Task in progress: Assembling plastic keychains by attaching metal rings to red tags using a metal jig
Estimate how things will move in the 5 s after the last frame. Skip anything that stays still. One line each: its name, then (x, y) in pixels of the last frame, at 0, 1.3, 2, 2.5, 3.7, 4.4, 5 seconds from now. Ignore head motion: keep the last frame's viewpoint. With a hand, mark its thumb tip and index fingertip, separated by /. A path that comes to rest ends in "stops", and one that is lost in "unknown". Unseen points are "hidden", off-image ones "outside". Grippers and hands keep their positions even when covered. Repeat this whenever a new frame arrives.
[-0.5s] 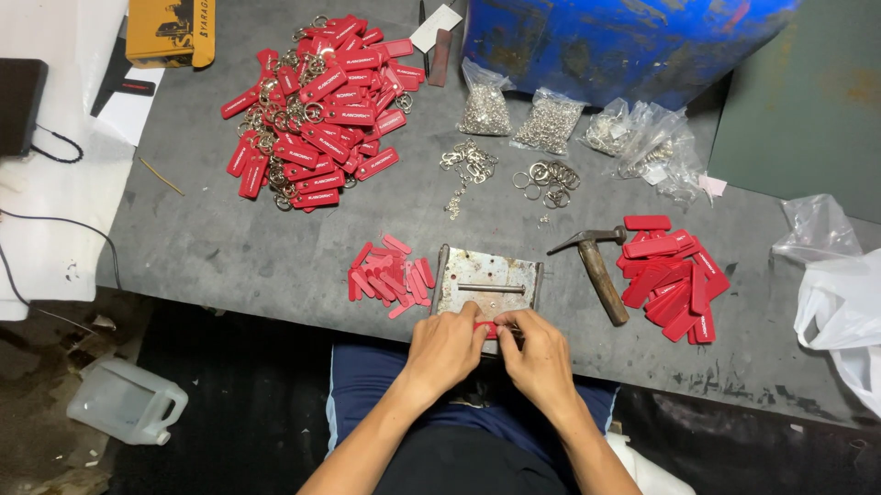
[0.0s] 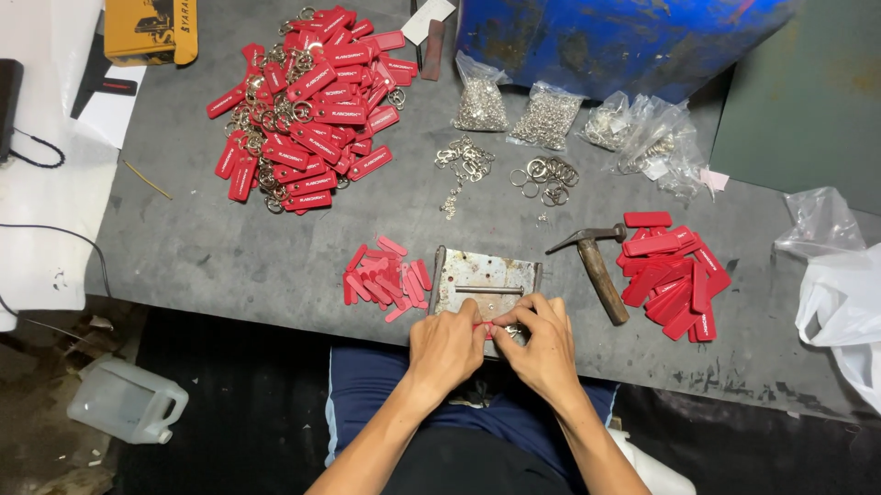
right hand: (497, 330)/(499, 328) (499, 309)/(497, 307) (498, 295)/(505, 295) (500, 294)/(505, 294) (489, 334)/(492, 334) (494, 328)/(502, 324) (511, 334)/(505, 322)

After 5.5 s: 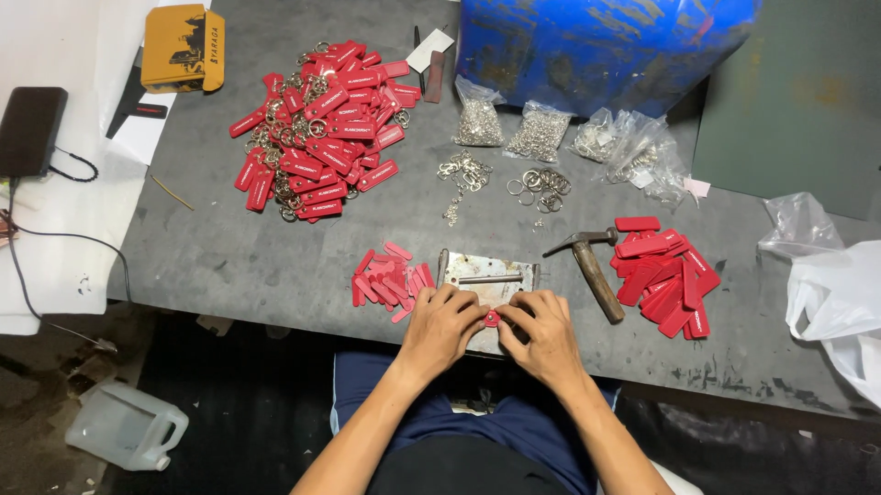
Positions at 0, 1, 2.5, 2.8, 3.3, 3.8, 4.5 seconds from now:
hammer with wooden handle: (591, 267) (591, 267) (591, 267) (591, 267) (591, 262) (741, 377) outside
red tag with metal ring: (491, 318) (491, 317) (498, 303) stops
left hand: (486, 324)/(486, 317) (485, 323)/(486, 316) (489, 294)/(500, 292) (486, 293)/(499, 297) (486, 292)/(499, 296) (474, 294)/(490, 294) (469, 297)/(490, 291)
right hand: (499, 320)/(499, 314) (498, 325)/(497, 318) (494, 309)/(499, 295) (495, 309)/(499, 295) (595, 284)/(613, 277) (627, 371)/(629, 336) (754, 482)/(717, 484)

